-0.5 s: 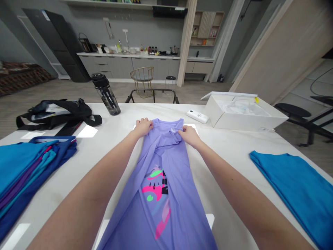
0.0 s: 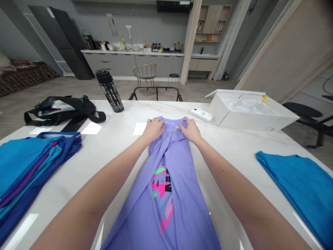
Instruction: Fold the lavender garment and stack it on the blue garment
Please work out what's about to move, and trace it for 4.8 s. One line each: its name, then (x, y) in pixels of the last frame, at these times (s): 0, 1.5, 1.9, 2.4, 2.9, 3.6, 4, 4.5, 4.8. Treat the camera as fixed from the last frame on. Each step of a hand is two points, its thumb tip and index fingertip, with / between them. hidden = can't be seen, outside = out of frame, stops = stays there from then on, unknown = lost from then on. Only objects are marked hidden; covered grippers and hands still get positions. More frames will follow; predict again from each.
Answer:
lavender T-shirt: (165, 184) (173, 229) (170, 233) outside outside outside outside outside outside
left hand: (163, 126)/(163, 124) (129, 210)/(130, 200) (116, 242)/(113, 233) outside outside outside outside outside outside
right hand: (179, 128)/(182, 123) (149, 186)/(143, 179) (150, 187)/(149, 181) (153, 234)/(149, 226) outside outside outside outside outside

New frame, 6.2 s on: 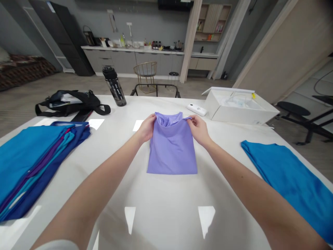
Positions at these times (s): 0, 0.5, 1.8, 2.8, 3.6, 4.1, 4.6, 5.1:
lavender T-shirt: (172, 144) (169, 138) (168, 138) (170, 140) (174, 156) stops
left hand: (159, 117)/(160, 117) (150, 113)/(149, 113) (157, 157)/(150, 152) (155, 157)/(150, 152) (159, 168)/(162, 160) (170, 164)/(167, 150) (167, 163)/(167, 151) (166, 134)/(161, 127)
right hand: (187, 120)/(187, 120) (183, 114)/(184, 114) (183, 157)/(184, 153) (189, 163)/(190, 151) (192, 166)/(190, 157) (183, 164)/(186, 151) (187, 163)/(188, 150) (178, 132)/(181, 126)

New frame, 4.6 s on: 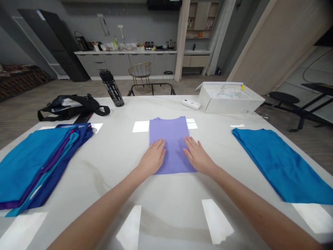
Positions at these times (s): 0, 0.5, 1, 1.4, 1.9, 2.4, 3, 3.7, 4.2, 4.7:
lavender T-shirt: (172, 144) (172, 145) (172, 146) (171, 146) (173, 144) (246, 192) (312, 167) (274, 162) (277, 159) (290, 161)
left hand: (166, 151)/(165, 141) (163, 127)/(158, 121) (157, 126)/(153, 119) (155, 124)/(150, 121) (166, 122)/(164, 120) (264, 164)/(265, 157) (292, 136)/(285, 130) (272, 150)/(272, 140) (300, 198)/(293, 188) (262, 193)/(258, 193)
right hand: (183, 150)/(184, 139) (175, 125)/(177, 120) (180, 123)/(183, 119) (181, 122)/(186, 122) (187, 124)/(189, 123) (305, 188)/(303, 183) outside (280, 141)/(279, 134) (315, 183)/(317, 181) (274, 172)/(270, 168)

